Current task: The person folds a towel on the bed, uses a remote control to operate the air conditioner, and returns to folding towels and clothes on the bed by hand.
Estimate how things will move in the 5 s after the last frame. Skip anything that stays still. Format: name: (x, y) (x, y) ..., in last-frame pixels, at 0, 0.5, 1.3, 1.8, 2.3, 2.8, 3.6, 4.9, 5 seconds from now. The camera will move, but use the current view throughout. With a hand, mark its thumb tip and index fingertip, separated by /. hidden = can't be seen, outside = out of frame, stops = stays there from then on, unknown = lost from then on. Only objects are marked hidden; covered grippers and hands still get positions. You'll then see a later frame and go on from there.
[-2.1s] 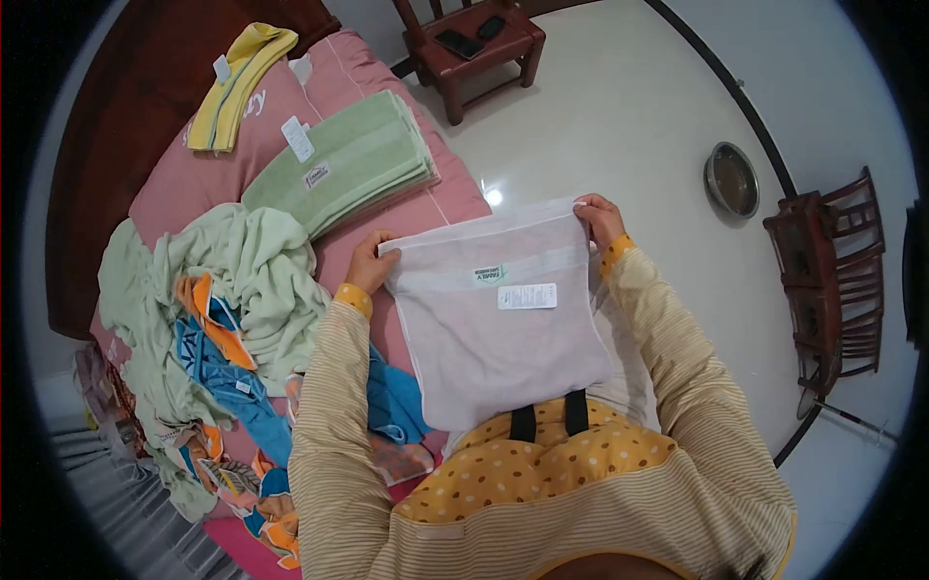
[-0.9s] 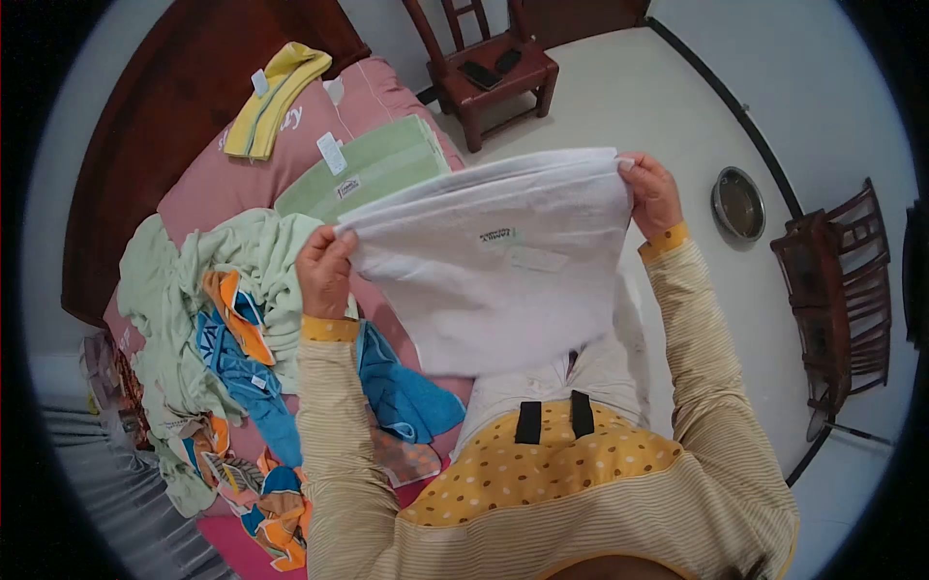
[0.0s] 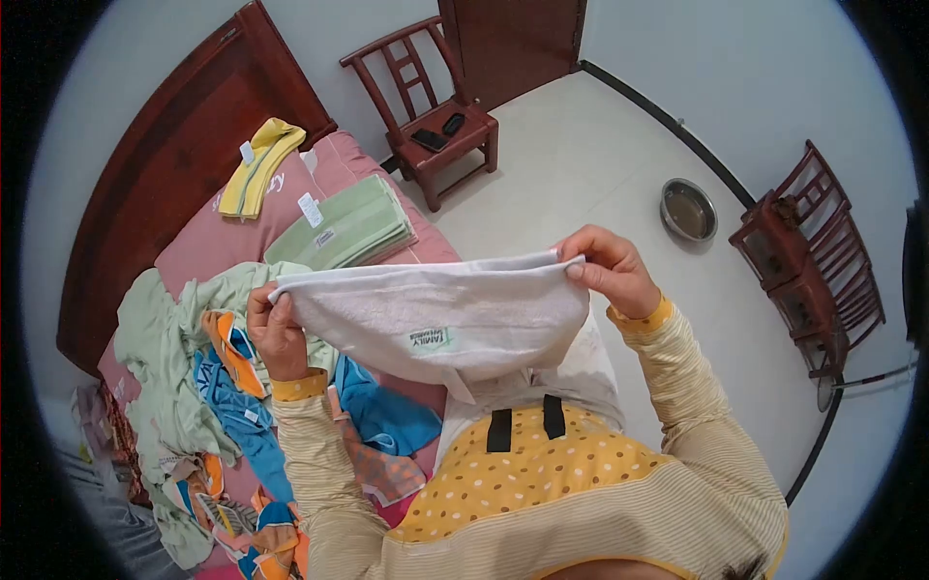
pale lilac towel with tag: (443, 319) (428, 350) (442, 356) (437, 307) (424, 260) (476, 375) (481, 358) (461, 308) (464, 321)
left hand: (283, 299)/(277, 292) (267, 359)/(258, 349) (255, 333)/(249, 328) (270, 295)/(271, 276) (265, 336)/(260, 317) (385, 424)/(383, 415) (403, 355)/(399, 355) (344, 358)/(340, 351) (339, 361)/(330, 349)
right hand: (576, 269)/(570, 260) (564, 306)/(555, 295) (600, 357)/(596, 353) (626, 229)/(610, 207) (631, 221)/(618, 210) (594, 340)/(587, 334) (539, 307)/(537, 303) (596, 270)/(597, 259) (603, 271)/(605, 257)

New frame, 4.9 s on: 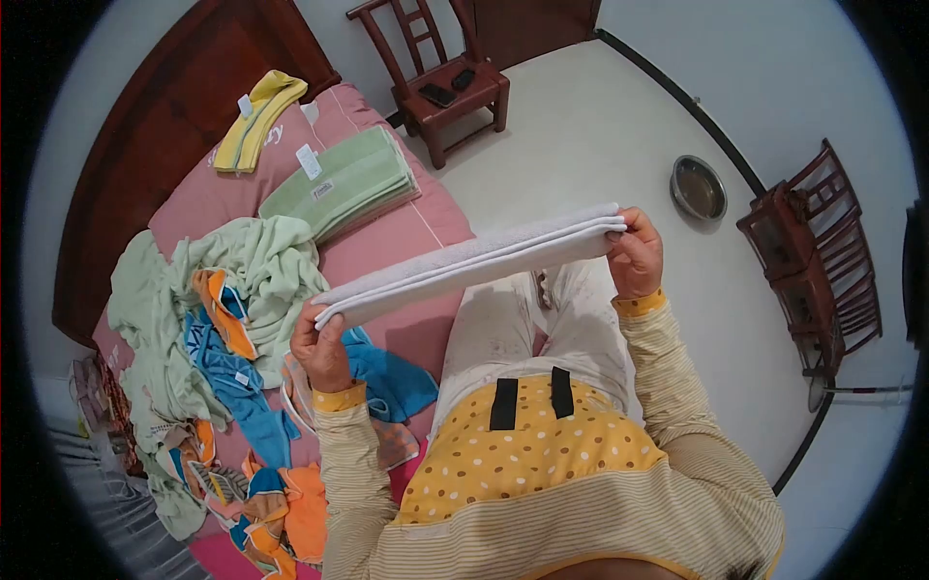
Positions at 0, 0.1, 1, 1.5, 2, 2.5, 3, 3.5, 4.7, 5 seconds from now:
pale lilac towel with tag: (467, 267) (471, 279) (481, 303) (465, 293) (477, 300) (472, 305) (477, 304) (471, 291) (325, 306) (338, 295)
left hand: (336, 319)/(332, 311) (331, 322)/(321, 309) (414, 305)/(415, 288) (486, 340)/(505, 324) (471, 289)/(444, 280) (397, 334)/(375, 326) (412, 331)/(414, 333) (389, 320)/(397, 298) (264, 336)/(237, 319) (274, 330)/(250, 310)
right hand: (615, 236)/(618, 224) (624, 237)/(627, 222) (534, 250)/(533, 247) (543, 274)/(533, 274) (542, 276)/(535, 276) (549, 281)/(537, 281) (555, 285)/(544, 278) (563, 266)/(546, 254) (376, 287)/(365, 270) (397, 279)/(388, 265)

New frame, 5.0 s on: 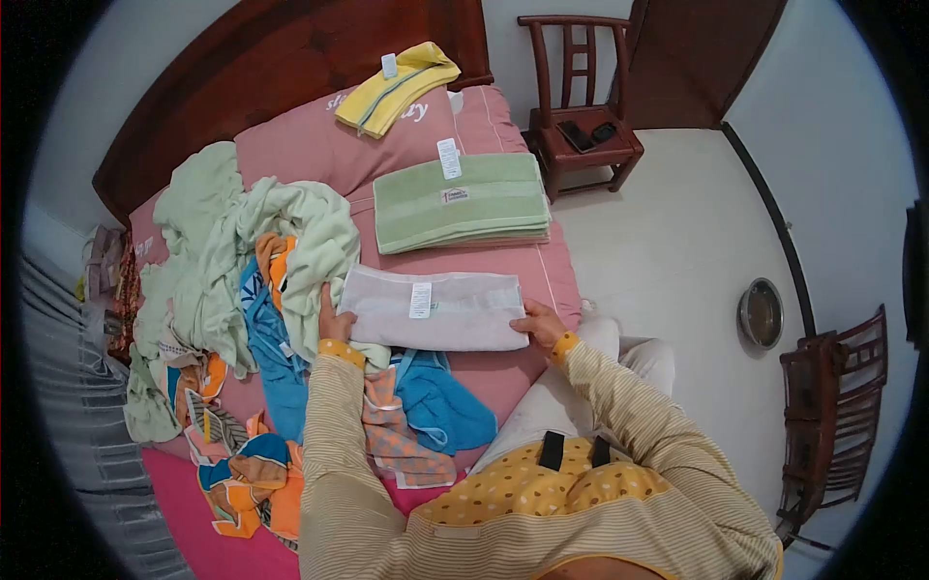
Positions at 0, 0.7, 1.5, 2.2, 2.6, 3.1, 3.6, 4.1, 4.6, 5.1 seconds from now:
pale lilac towel with tag: (433, 309) (446, 192) (457, 190) (456, 201) stops
left hand: (352, 318)/(330, 284) (347, 214)/(337, 183) (380, 213)/(376, 199) (389, 228)/(375, 213) (448, 199)/(431, 177) (388, 216)/(368, 208) (419, 397)/(408, 376) (406, 419)/(400, 400) (405, 419)/(400, 398) (412, 403)/(405, 386)
right hand: (511, 326)/(504, 306) (545, 186)/(532, 157) (538, 195)/(535, 177) (538, 208)/(542, 187) (488, 204)/(488, 177) (497, 206)/(496, 186) (560, 369)/(550, 364) (563, 369)/(557, 367) stops

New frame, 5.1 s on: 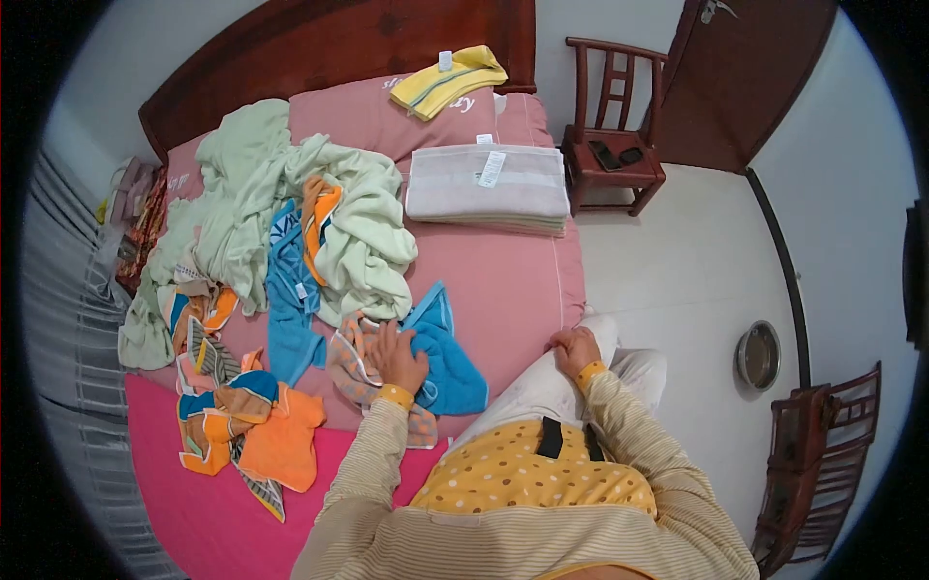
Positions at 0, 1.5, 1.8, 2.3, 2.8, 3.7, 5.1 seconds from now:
pale lilac towel with tag: (486, 184) (486, 184) (486, 184) (486, 184) (488, 183) (478, 108) (480, 312)
left hand: (413, 353)/(410, 335) (511, 188)/(516, 191) (536, 208)/(542, 211) (541, 198)/(554, 203) (542, 188)/(561, 198) (470, 76)/(482, 63) (479, 279)/(529, 277)
right hand: (560, 348)/(554, 347) (562, 340)/(555, 336) (564, 342)/(558, 338) (566, 342)/(558, 337) (567, 342)/(560, 338) (573, 336)/(567, 330) (555, 376)/(550, 346)

